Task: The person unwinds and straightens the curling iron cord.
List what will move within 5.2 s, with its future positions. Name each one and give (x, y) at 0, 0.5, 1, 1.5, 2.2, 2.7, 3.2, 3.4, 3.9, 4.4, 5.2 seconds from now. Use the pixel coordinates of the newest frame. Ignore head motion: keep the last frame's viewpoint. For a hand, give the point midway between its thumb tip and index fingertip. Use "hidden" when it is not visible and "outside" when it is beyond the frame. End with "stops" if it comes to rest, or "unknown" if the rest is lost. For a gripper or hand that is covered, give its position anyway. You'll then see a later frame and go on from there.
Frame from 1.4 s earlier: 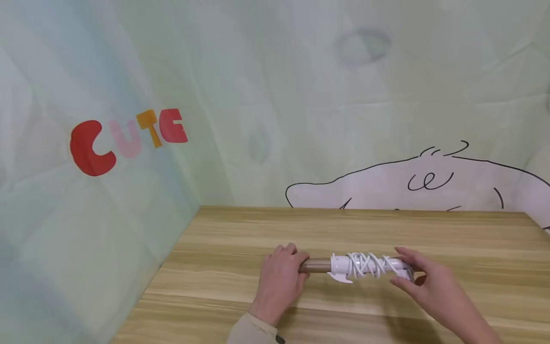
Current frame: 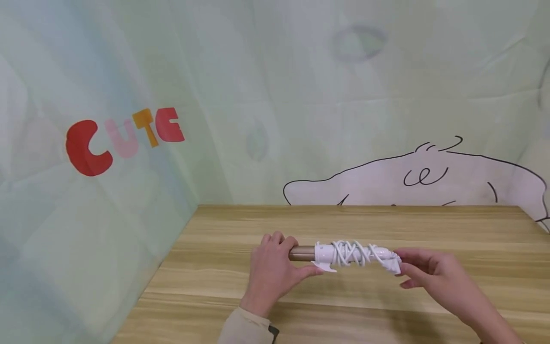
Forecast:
white curling iron with cord: (333, 253) (334, 252) (330, 251) (331, 252) (339, 263) (346, 281) (347, 291) (348, 291) (345, 284) (346, 284) (349, 282)
left hand: (299, 260) (306, 256) (303, 256) (306, 258) (314, 272) (314, 292) (313, 299) (312, 298) (308, 292) (312, 292) (318, 290)
right hand: (383, 257) (384, 253) (380, 257) (384, 251) (386, 265) (408, 282) (404, 292) (405, 294) (396, 276) (406, 279) (403, 282)

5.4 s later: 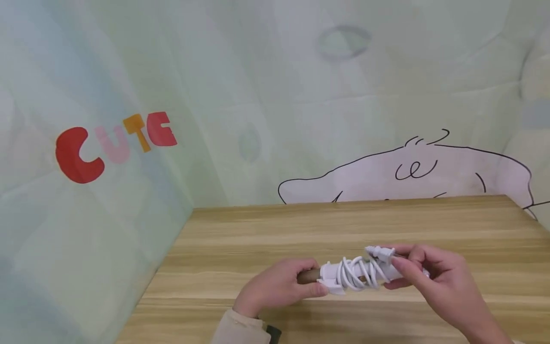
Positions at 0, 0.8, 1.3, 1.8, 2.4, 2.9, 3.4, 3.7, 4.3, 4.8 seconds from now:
white curling iron with cord: (341, 274) (338, 267) (329, 252) (330, 244) (323, 237) (326, 247) (338, 263) (352, 284) (340, 259) (331, 245)
left hand: (313, 285) (309, 279) (302, 263) (299, 251) (295, 244) (299, 251) (314, 266) (326, 281) (312, 263) (305, 248)
right hand: (391, 269) (398, 229) (371, 245) (366, 244) (362, 246) (364, 263) (386, 252) (393, 245) (375, 262) (342, 271)

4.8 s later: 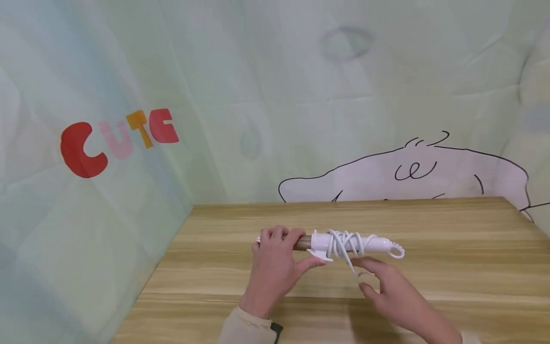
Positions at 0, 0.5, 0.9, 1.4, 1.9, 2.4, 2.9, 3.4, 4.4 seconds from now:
white curling iron with cord: (331, 243) (326, 243) (340, 262) (345, 267) (346, 273) (345, 275) (339, 266) (373, 317) (324, 243)
left hand: (305, 246) (303, 248) (317, 264) (323, 270) (323, 279) (322, 277) (319, 272) (344, 320) (302, 250)
right hand: (341, 269) (333, 287) (351, 272) (377, 261) (386, 255) (401, 262) (395, 274) (419, 229) (362, 260)

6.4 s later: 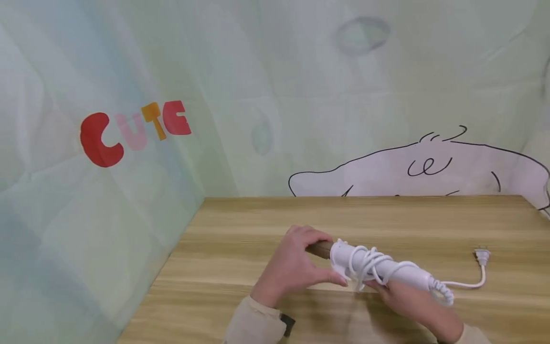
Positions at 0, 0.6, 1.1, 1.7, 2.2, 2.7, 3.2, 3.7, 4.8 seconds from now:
white curling iron with cord: (352, 259) (340, 237) (339, 268) (356, 302) (355, 268) (353, 261) (355, 257) (339, 236) (350, 299)
left hand: (330, 261) (317, 244) (315, 272) (329, 300) (330, 273) (330, 265) (337, 260) (319, 243) (326, 299)
right hand: (354, 267) (336, 268) (365, 259) (375, 248) unknown

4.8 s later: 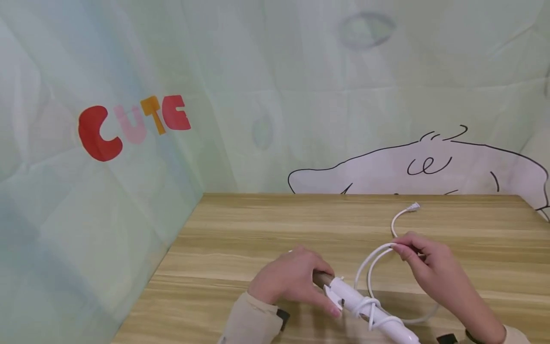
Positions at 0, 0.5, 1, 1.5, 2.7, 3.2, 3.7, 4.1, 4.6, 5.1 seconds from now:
white curling iron with cord: (349, 296) (348, 262) (341, 242) (329, 245) (347, 303) (346, 254) (342, 239) (331, 240) (326, 246) (321, 243)
left hand: (325, 296) (328, 265) (322, 247) (308, 250) (325, 299) (327, 260) (322, 244) (310, 245) (308, 253) (302, 250)
right hand: (378, 248) (356, 263) (331, 276) (341, 273) (371, 250) (349, 271) (338, 271) (345, 270) (366, 261) (372, 263)

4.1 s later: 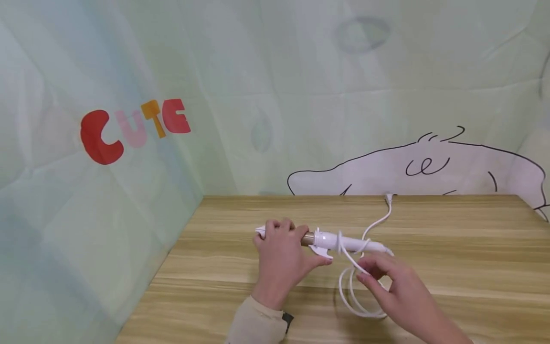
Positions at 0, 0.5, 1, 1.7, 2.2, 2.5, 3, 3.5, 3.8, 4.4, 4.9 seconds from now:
white curling iron with cord: (329, 241) (325, 247) (320, 243) (328, 266) (347, 307) (338, 292) (340, 238) (351, 244) (338, 235) (328, 258) (343, 313)
left hand: (309, 246) (307, 253) (302, 251) (306, 270) (324, 305) (320, 289) (321, 245) (333, 252) (320, 242) (308, 265) (319, 310)
right hand: (344, 270) (364, 261) (369, 262) (385, 246) (395, 238) (370, 257) (366, 262) (339, 271) (343, 271) (354, 273) (371, 259)

